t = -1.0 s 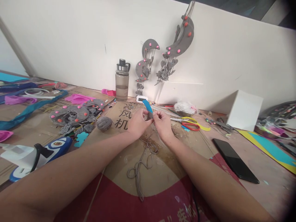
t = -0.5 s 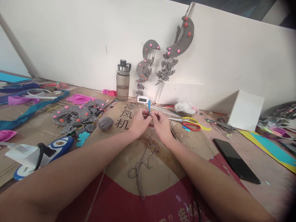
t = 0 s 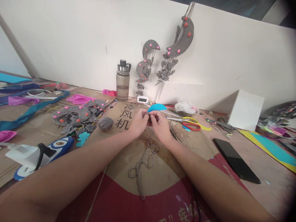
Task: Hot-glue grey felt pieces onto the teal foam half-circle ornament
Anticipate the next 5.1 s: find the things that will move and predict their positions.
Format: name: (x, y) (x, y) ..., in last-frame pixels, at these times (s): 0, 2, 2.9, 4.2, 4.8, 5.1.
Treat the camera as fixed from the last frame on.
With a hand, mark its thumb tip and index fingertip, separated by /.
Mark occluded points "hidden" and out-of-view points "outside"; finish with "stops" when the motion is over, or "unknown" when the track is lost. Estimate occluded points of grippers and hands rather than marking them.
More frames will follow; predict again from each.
teal foam crescent ornament: (156, 109) (150, 106) (148, 105) (146, 104) (145, 103) (144, 103)
blue hot glue gun: hidden (178, 102) (157, 112) (158, 112) (160, 111) (162, 111)
loose grey yarn strand: (142, 164) (143, 158) (142, 160) stops
left hand: (149, 115)/(149, 114) (144, 109)/(145, 110) (143, 110)/(141, 111) (141, 108)/(139, 109) (140, 107)/(138, 108) (138, 107)/(137, 108)
right hand: (152, 116)/(149, 115) (172, 109)/(171, 108) (155, 120)/(155, 112) (155, 120)/(156, 111) (157, 119)/(157, 112) (159, 117)/(159, 114)

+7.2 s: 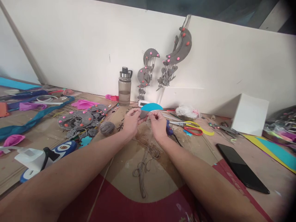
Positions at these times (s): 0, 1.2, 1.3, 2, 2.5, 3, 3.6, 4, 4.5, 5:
teal foam crescent ornament: (150, 108) (152, 108) (152, 108) (151, 107) (149, 108) (142, 109) (143, 109) (143, 107) (132, 104) (130, 106)
loose grey yarn strand: (144, 163) (144, 163) (144, 163) (144, 163) (144, 164) (146, 158) (146, 157) (146, 156) (149, 150) (158, 140)
left hand: (143, 110)/(141, 111) (143, 112)/(143, 111) (143, 112)/(143, 111) (143, 110)/(143, 112) (151, 117)/(150, 117) (149, 115)/(145, 119) (149, 115)/(144, 118) (149, 112)/(146, 115) (138, 107)/(136, 111) (135, 109)/(133, 112)
right hand: (150, 113)/(150, 115) (151, 114)/(151, 116) (151, 113)/(151, 116) (150, 113)/(150, 115) (149, 114)/(148, 116) (151, 115)/(152, 114) (152, 115)/(150, 116) (153, 114)/(151, 114) (147, 114)/(146, 118) (169, 97)/(163, 102)

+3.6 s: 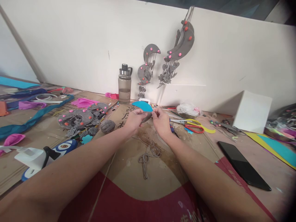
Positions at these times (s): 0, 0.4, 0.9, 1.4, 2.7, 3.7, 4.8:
teal foam crescent ornament: (144, 107) (143, 105) (132, 102) (130, 104) (144, 102) (135, 104) (137, 105)
blue hot glue gun: (172, 128) (172, 128) (172, 128) (172, 128) (172, 128) (170, 108) (154, 114)
loose grey yarn strand: (147, 155) (147, 154) (150, 148) (160, 139) (146, 155) (146, 159) (147, 160)
left hand: (149, 114)/(144, 116) (150, 110)/(147, 113) (138, 105)/(136, 109) (135, 107)/(133, 110) (148, 108)/(145, 113) (141, 110)/(139, 112) (142, 112)/(141, 113)
right hand: (153, 113)/(151, 114) (153, 112)/(151, 112) (148, 113)/(147, 116) (171, 94)/(165, 99) (147, 117)/(144, 121) (166, 116)/(167, 112) (152, 122)/(152, 117)

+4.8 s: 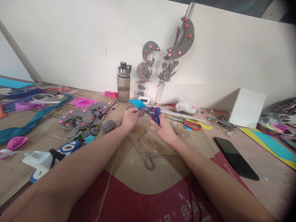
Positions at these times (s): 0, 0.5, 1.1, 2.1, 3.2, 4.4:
teal foam crescent ornament: (137, 104) (137, 103) (135, 103) (138, 103) (135, 102) (148, 107)
left hand: (142, 111)/(142, 113) (142, 110)/(140, 112) (140, 108)/(139, 110) (143, 109)/(141, 111) (141, 107)/(140, 109) (153, 113)/(150, 115)
right hand: (152, 121)/(152, 116) (154, 120)/(153, 113) (155, 119)/(156, 109) (153, 121)/(153, 113) unknown

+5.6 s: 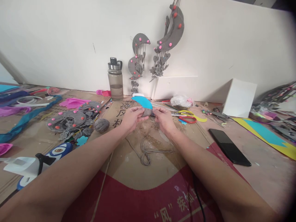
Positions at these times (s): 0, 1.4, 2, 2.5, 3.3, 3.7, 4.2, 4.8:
teal foam crescent ornament: (144, 103) (143, 104) (146, 106) (151, 108) (145, 103) (134, 100) (134, 100) (136, 102)
blue hot glue gun: hidden hidden hidden hidden hidden (159, 117) (159, 117) (163, 104)
left hand: (146, 109)/(144, 110) (144, 109)/(145, 110) (151, 114)/(146, 111) (144, 113)/(143, 111) (138, 105)/(137, 108) (128, 103)/(128, 106) (129, 104)/(130, 105) (131, 105)/(131, 106)
right hand: (152, 109)/(153, 111) (150, 111)/(152, 113) (150, 111)/(149, 113) (149, 114)/(146, 113) (146, 116)/(142, 115) (138, 132)/(138, 140) (160, 113)/(168, 119) (161, 113)/(164, 109)

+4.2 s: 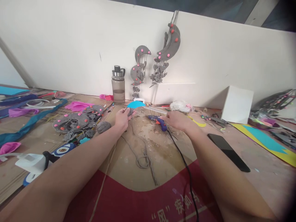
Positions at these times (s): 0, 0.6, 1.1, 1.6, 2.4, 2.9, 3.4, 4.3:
teal foam crescent ornament: (136, 105) (137, 106) (134, 105) (136, 105) (141, 108) stops
blue hot glue gun: (159, 121) (162, 109) (157, 111) (155, 114) (153, 115) stops
left hand: (130, 108)/(131, 109) (132, 109)/(132, 110) (131, 108)/(130, 109) (132, 109)/(131, 110) (139, 111)/(138, 112) (139, 112)/(139, 113) (140, 112)/(138, 113) (137, 110)/(136, 111)
right hand: (160, 117)/(167, 124) (160, 117)/(163, 114) (153, 117)/(153, 113) (149, 122)/(147, 118) (150, 120)/(151, 113) stops

